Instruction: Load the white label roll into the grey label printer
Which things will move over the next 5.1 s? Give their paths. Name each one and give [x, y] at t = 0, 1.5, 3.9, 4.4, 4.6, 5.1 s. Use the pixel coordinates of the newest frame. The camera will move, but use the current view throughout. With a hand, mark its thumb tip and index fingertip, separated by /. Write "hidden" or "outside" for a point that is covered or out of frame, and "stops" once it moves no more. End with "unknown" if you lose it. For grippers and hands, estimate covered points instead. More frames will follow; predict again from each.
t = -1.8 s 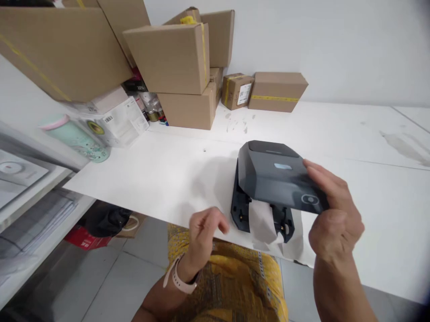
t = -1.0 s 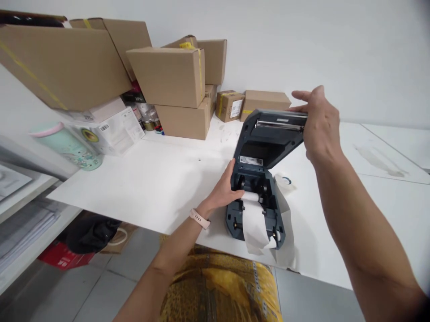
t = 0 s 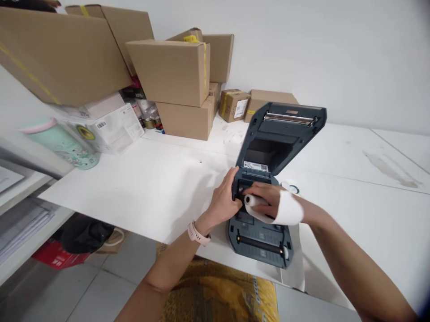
grey label printer: [263, 190] [263, 190] [266, 218] [263, 215] [263, 217] [264, 219]
thin white label roll: [256, 203] hidden [301, 219] stops
left hand: [236, 201]/[239, 166] [237, 201]/[240, 168] [255, 230]/[227, 194] [258, 235]/[245, 204] [252, 246]/[234, 209] [274, 299]/[266, 314]

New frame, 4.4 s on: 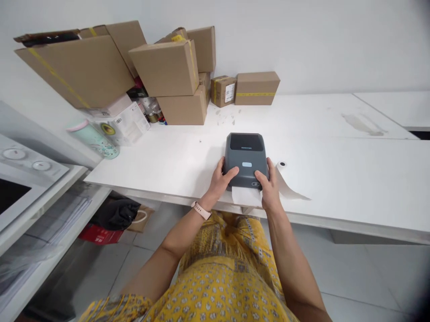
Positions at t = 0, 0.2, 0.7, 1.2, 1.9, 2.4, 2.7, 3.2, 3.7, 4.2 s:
grey label printer: [246, 161] [245, 161] [246, 162] [246, 162] [247, 161] [246, 160] [248, 156] [247, 145] stops
left hand: [239, 166]/[232, 155] [237, 175]/[226, 162] [250, 195]/[249, 211] [251, 196]/[246, 212] [220, 175]/[214, 161] [236, 181]/[221, 163] [227, 169]/[222, 153] [235, 154]/[223, 140] [233, 157]/[228, 141] [232, 160]/[227, 143]
right hand: [256, 170]/[269, 157] [255, 171]/[254, 157] [266, 169]/[248, 166] [260, 166]/[248, 165] [247, 156]/[265, 144] [249, 155]/[265, 144] [268, 137]/[266, 131] [277, 53]/[259, 76] unknown

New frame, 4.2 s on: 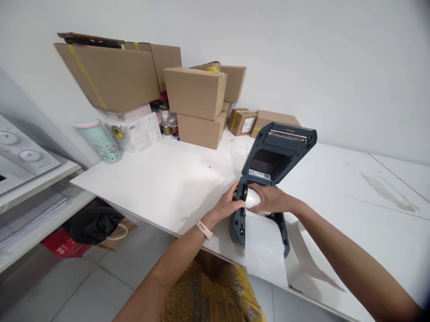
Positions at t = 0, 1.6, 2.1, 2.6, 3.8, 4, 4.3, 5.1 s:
thin white label roll: [293, 224] hidden [258, 207] stops
thick white label roll: [257, 198] [290, 195] stops

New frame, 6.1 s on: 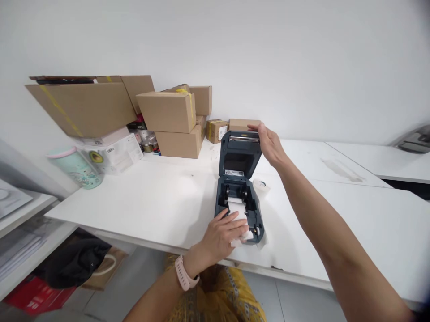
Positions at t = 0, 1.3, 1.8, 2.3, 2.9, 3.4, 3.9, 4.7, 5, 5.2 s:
grey label printer: [239, 188] [239, 204] [239, 203] [239, 203] [239, 203] [239, 203] [239, 203] [239, 202] [237, 195] [238, 191]
left hand: [245, 241]/[249, 231] [240, 244]/[240, 221] [236, 235]/[239, 262] [244, 240]/[234, 261] [209, 225]/[216, 229] [220, 232]/[216, 211] [223, 236]/[216, 211] [218, 226]/[214, 202] [214, 187]/[211, 171] [226, 193]/[219, 175]
right hand: [263, 121]/[247, 127] [253, 218]/[242, 205] [254, 218]/[243, 208] [254, 218]/[242, 210] [248, 213]/[239, 213] [247, 217]/[238, 212] [246, 219]/[239, 213] [257, 214]/[255, 189] [267, 172]/[255, 155] [260, 132]/[250, 129]

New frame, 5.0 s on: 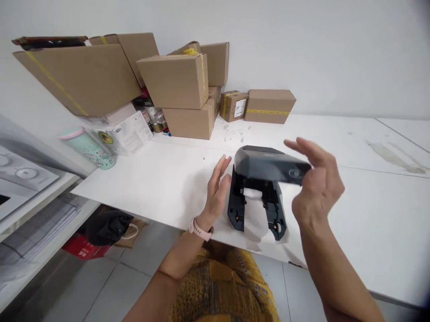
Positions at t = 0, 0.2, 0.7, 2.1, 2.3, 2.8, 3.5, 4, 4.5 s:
grey label printer: [259, 190] [258, 182] [256, 176] stops
thin white label roll: [253, 194] [253, 194] [253, 194] [314, 205] [298, 207] stops
thick white label roll: [286, 175] [286, 175] [286, 175] [286, 175] [286, 175] [286, 177] [254, 179] [251, 185] [252, 187]
left hand: [229, 177]/[225, 157] [243, 182]/[234, 161] [241, 189]/[232, 163] [238, 187]/[233, 164] [237, 187]/[232, 164] [238, 187]/[232, 164] [237, 188]/[230, 163] [235, 188]/[230, 163] [235, 188]/[240, 167]
right hand: [317, 167]/[294, 140] [309, 102]/[288, 100] [268, 140]/[263, 145] [306, 206]/[312, 199] [296, 211]/[297, 198] [281, 187]/[281, 169] [255, 192]/[246, 173] [242, 196]/[239, 180] [297, 100]/[292, 91]

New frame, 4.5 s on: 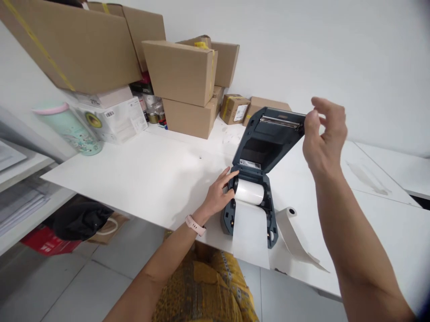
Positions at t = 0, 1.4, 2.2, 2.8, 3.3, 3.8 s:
grey label printer: [254, 182] [255, 203] stops
left hand: [232, 191]/[239, 171] [245, 260]/[252, 262] [244, 263]/[248, 249] [240, 221]/[228, 192] [254, 246]/[239, 268] [240, 241]/[235, 273]
right hand: [312, 113]/[306, 103] [286, 256]/[268, 229] [268, 226]/[281, 206] [269, 227]/[284, 206] [270, 229]/[263, 216] [267, 225]/[259, 211]

